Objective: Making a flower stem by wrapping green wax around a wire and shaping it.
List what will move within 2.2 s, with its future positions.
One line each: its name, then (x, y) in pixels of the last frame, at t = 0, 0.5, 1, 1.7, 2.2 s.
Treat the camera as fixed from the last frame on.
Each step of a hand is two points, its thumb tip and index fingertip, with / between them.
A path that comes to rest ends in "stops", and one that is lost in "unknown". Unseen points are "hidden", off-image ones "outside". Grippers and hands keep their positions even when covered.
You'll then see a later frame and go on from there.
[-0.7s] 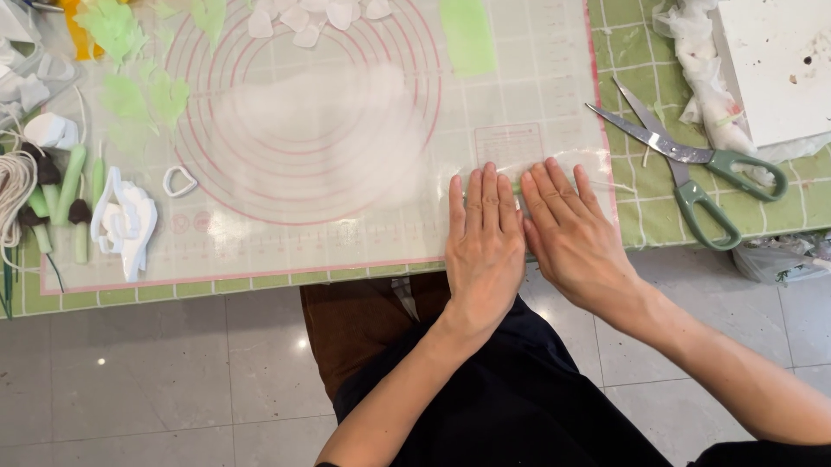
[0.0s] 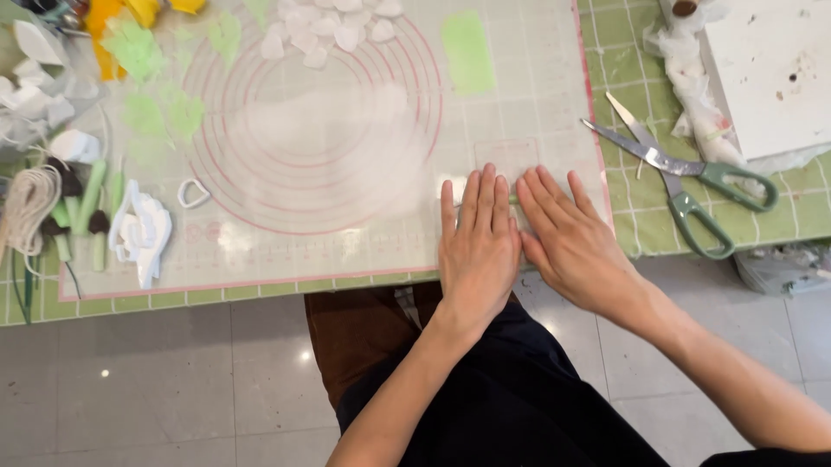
left hand: (513, 226)/(498, 180) (511, 221)/(500, 172) (514, 255)/(505, 201) (501, 218)/(505, 191) (513, 230)/(522, 224)
right hand: (523, 237)/(522, 183) (526, 231)/(524, 181) (529, 260)/(526, 208) (556, 213)/(550, 186) (621, 196)/(634, 172)

